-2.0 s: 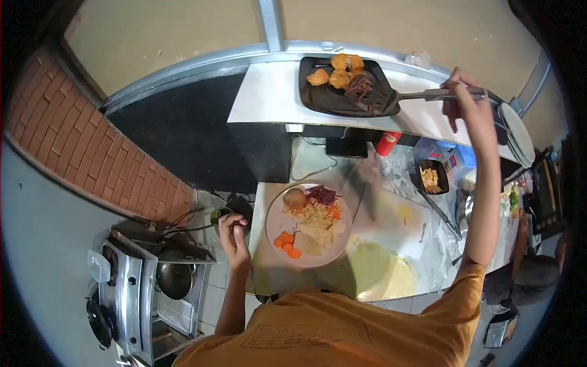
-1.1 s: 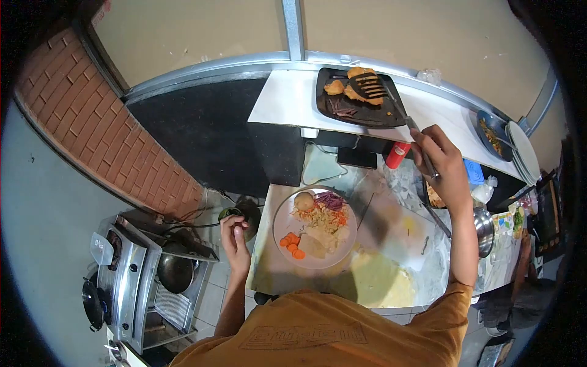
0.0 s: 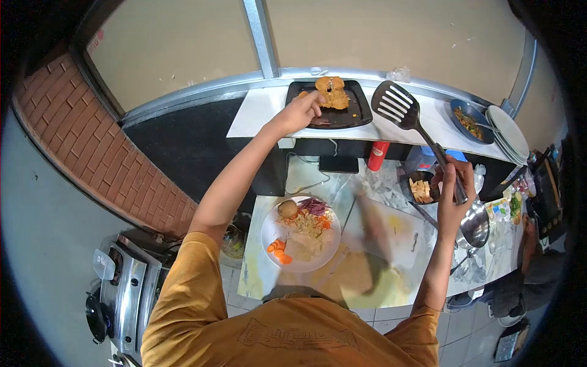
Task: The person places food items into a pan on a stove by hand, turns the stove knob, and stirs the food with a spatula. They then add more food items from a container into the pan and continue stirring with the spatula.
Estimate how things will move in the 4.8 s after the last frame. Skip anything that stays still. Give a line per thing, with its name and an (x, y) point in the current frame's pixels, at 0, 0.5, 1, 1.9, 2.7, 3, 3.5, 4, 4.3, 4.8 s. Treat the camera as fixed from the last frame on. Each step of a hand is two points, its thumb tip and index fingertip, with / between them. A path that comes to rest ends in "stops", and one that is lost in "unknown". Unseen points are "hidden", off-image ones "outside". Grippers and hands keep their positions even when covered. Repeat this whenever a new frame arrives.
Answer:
slotted metal spatula: (426, 137) (381, 137) (149, 246) (104, 348) (84, 334) (95, 347) (96, 349) stops
left hand: (309, 109)/(320, 101) (232, 204)/(233, 201) (185, 328)/(181, 326) (114, 337)/(105, 335) (82, 338)/(88, 337) (89, 359)/(94, 356) (90, 360)/(96, 358) (93, 364)/(98, 362) stops
right hand: (450, 164)/(445, 160) (430, 162)/(421, 162) (161, 226)/(164, 229) (108, 346)/(109, 342) (92, 326)/(87, 326) (95, 266)/(95, 268) (103, 266)/(103, 266) (83, 265)/(82, 264) (100, 266)/(100, 266) (91, 269)/(90, 269)

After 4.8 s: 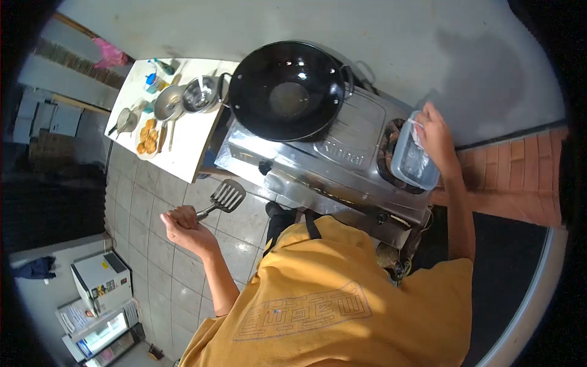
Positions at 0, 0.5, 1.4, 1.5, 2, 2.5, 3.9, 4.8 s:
slotted metal spatula: (209, 209) (196, 217) (216, 205) (219, 205) (223, 210) (210, 210) (304, 215) (304, 230)
pinch of pale food strips: (416, 128) (292, 101) stops
pale food strip: hidden hidden hidden hidden (427, 131) (429, 114) hidden hidden
left hand: (161, 215)/(181, 228) (157, 226)/(178, 236) (163, 203)/(183, 220) (164, 205)/(186, 221) (169, 210)/(190, 225) (162, 211)/(183, 226) (324, 261)/(315, 254) (265, 171)/(261, 173)
right hand: (418, 127)/(418, 120) (297, 94)/(295, 92) (427, 144)/(425, 140) (428, 149)/(425, 143) (418, 142)/(418, 142) (433, 119)/(434, 110) (289, 244)/(290, 236) (297, 255)/(302, 246)

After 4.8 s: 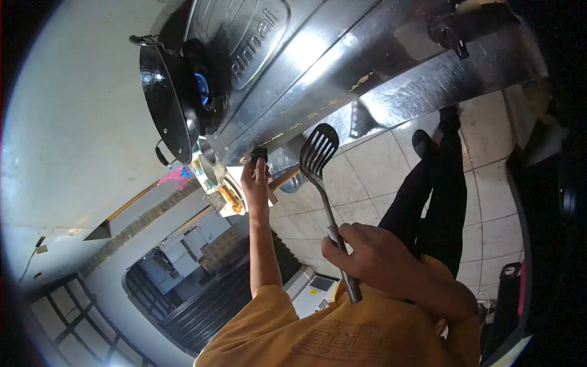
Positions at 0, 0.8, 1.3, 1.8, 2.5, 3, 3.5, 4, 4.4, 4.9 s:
slotted metal spatula: (327, 206) (322, 199) (320, 203) (240, 244) (113, 227) (116, 224) (122, 214) (130, 215) (139, 226) (134, 221)
pale food strip: hidden hidden hidden hidden hidden hidden hidden (79, 31) (188, 100) (191, 108)
left hand: (261, 159)/(265, 163) (260, 158)/(264, 164) (256, 164)/(264, 174) (311, 330)/(261, 321) (151, 274)/(148, 256) (137, 263)/(138, 254) (141, 250)/(142, 243) (147, 249)/(150, 239) (156, 256)/(159, 246) (152, 255)/(154, 248)
right hand: (342, 255)/(332, 242) (338, 249)/(327, 236) (333, 252)/(324, 237) (274, 295)/(253, 283) (159, 256)/(129, 251) unknown

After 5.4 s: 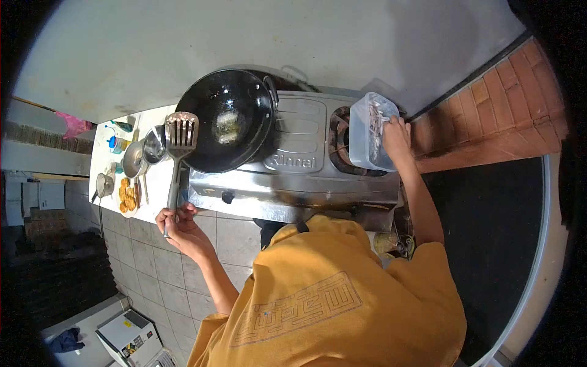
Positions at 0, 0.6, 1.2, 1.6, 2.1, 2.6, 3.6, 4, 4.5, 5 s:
slotted metal spatula: (175, 172) (176, 169) (173, 172) (174, 169) (165, 179) (172, 171) (190, 169) (188, 169) (178, 176) (160, 184)
pale food strip: hidden hidden (382, 127) (314, 112) (225, 137) (225, 137) hidden hidden hidden hidden
pale food strip: hidden hidden hidden hidden hidden hidden hidden (385, 115) (256, 120) (214, 109)
left hand: (167, 219)/(172, 212) (167, 214)/(172, 208) (165, 215)/(171, 208) (169, 209)/(174, 202) (164, 219)/(167, 212) (168, 209)/(172, 204) (178, 214)/(186, 207) (179, 213)/(185, 207) (173, 217)/(178, 211) (162, 225)/(166, 218)
right hand: (388, 133)/(386, 131) (382, 133)/(383, 124) (391, 130)/(390, 124) (331, 115)/(332, 108) (240, 119)/(237, 115) (370, 121)/(370, 115) (379, 117)/(379, 111) (385, 112)/(387, 109) (259, 115)/(261, 110) (213, 103)/(218, 98)

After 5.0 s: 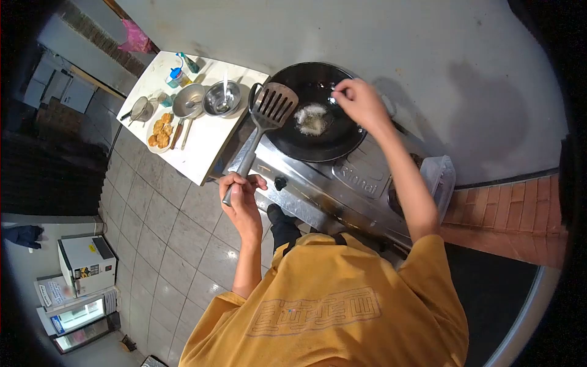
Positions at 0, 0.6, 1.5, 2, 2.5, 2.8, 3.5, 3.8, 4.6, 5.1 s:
slotted metal spatula: (255, 141) (281, 139) (282, 146) (273, 144) (257, 152) (261, 149) (293, 143) (287, 143) (295, 141) (286, 144)
pale food strip: hidden hidden (441, 173) (401, 127) (333, 120) hidden hidden hidden hidden hidden
left hand: (236, 185)/(241, 180) (251, 181)/(259, 176) (256, 186)/(261, 181) (250, 182)/(256, 177) (237, 193)/(242, 189) (240, 189)/(244, 185) (263, 182)/(268, 178) (258, 183)/(265, 179) (263, 179)/(269, 176) (258, 182)/(264, 179)
right hand: (336, 96)/(339, 93) (447, 199)/(447, 196) (440, 180)/(443, 177) (409, 131)/(410, 126) (346, 108)/(346, 108) (423, 123)/(426, 123) (449, 188)/(448, 180) (449, 184)/(447, 178) (441, 179)/(441, 179) (442, 181)/(442, 182)

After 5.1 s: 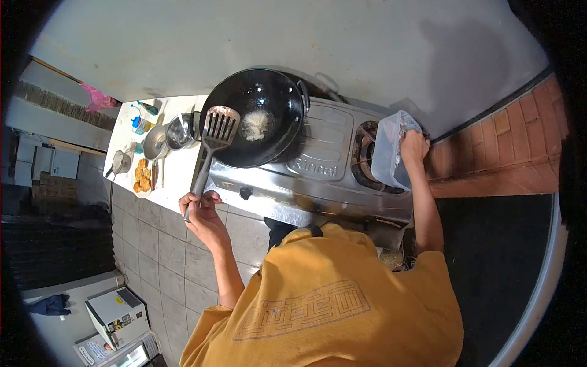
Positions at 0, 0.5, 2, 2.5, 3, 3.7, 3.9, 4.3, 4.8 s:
slotted metal spatula: (206, 162) (204, 165) (198, 161) (198, 149) (201, 134) (219, 149) (218, 148) (207, 143) (173, 144)
pale food strip: hidden hidden hidden hidden hidden hidden hidden (426, 139) (270, 119)
left hand: (191, 202)/(198, 197) (190, 203)/(195, 198) (190, 195)/(196, 190) (183, 181)/(189, 177) (179, 165)/(186, 163) (199, 187)/(205, 184) (197, 186)/(204, 182) (184, 180)/(191, 176) (161, 177)/(166, 173)
right hand: (408, 139)/(409, 139) (415, 140)/(420, 142) (367, 163)/(373, 173) (338, 161)/(342, 166) (418, 153)/(418, 149) (414, 142)/(413, 137) (415, 142)/(414, 137) (429, 138)/(429, 135) (282, 117)/(284, 115)

